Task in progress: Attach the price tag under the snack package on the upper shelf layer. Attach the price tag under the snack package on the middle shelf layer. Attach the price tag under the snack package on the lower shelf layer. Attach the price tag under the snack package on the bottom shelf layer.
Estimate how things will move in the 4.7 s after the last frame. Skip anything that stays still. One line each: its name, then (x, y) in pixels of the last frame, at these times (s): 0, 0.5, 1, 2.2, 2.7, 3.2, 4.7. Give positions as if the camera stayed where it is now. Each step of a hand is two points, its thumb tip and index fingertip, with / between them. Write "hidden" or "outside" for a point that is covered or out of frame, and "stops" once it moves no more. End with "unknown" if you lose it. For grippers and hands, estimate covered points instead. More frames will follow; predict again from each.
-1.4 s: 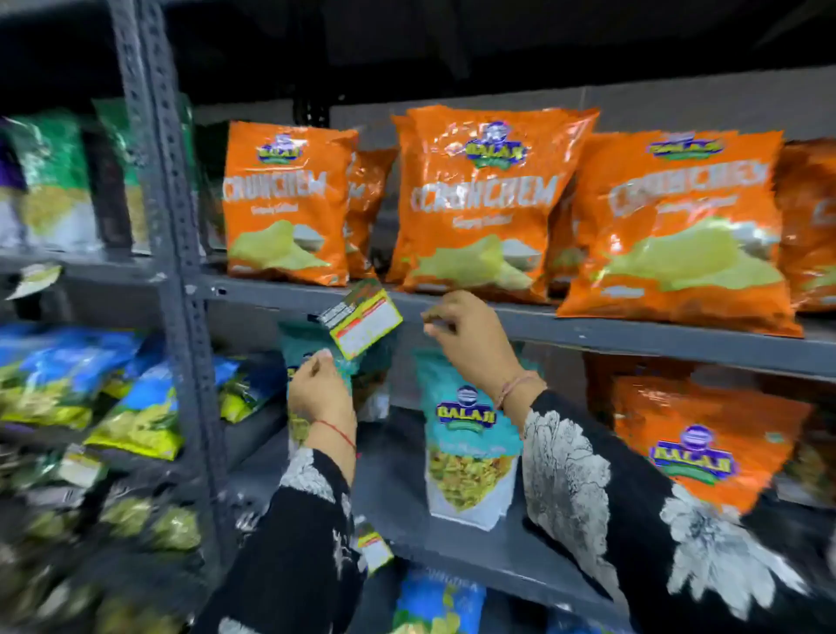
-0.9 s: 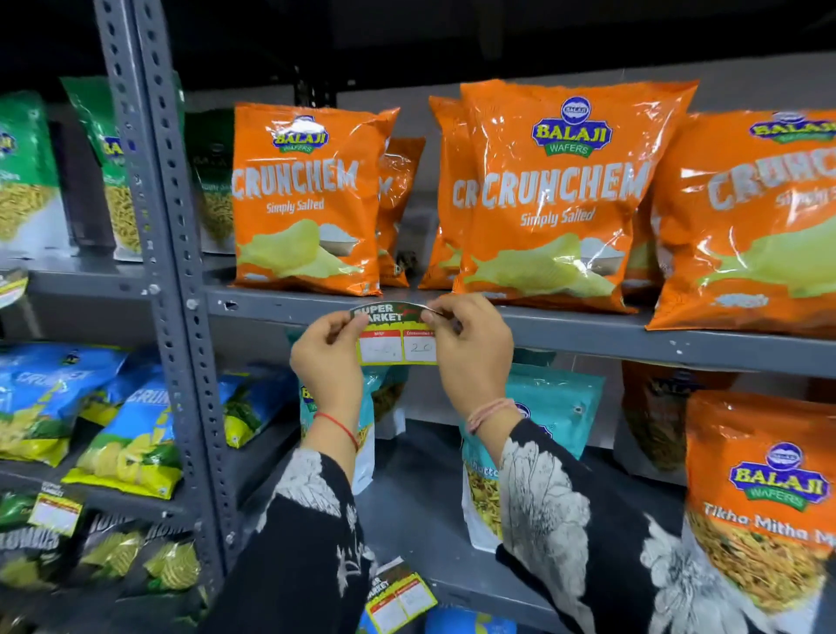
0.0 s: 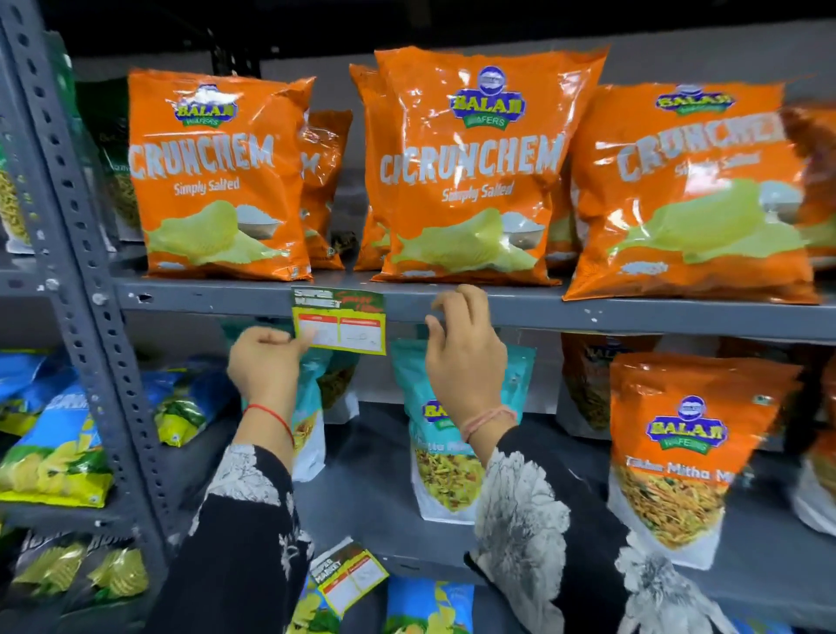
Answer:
yellow supermarket price tag: (340, 322) hidden hidden hidden hidden hidden (345, 303)
left hand: (316, 324)/(294, 342) outside/(827, 389) outside outside outside outside (306, 585)/(310, 572)
right hand: (433, 318)/(437, 308) outside outside outside outside outside (346, 543)/(339, 529)

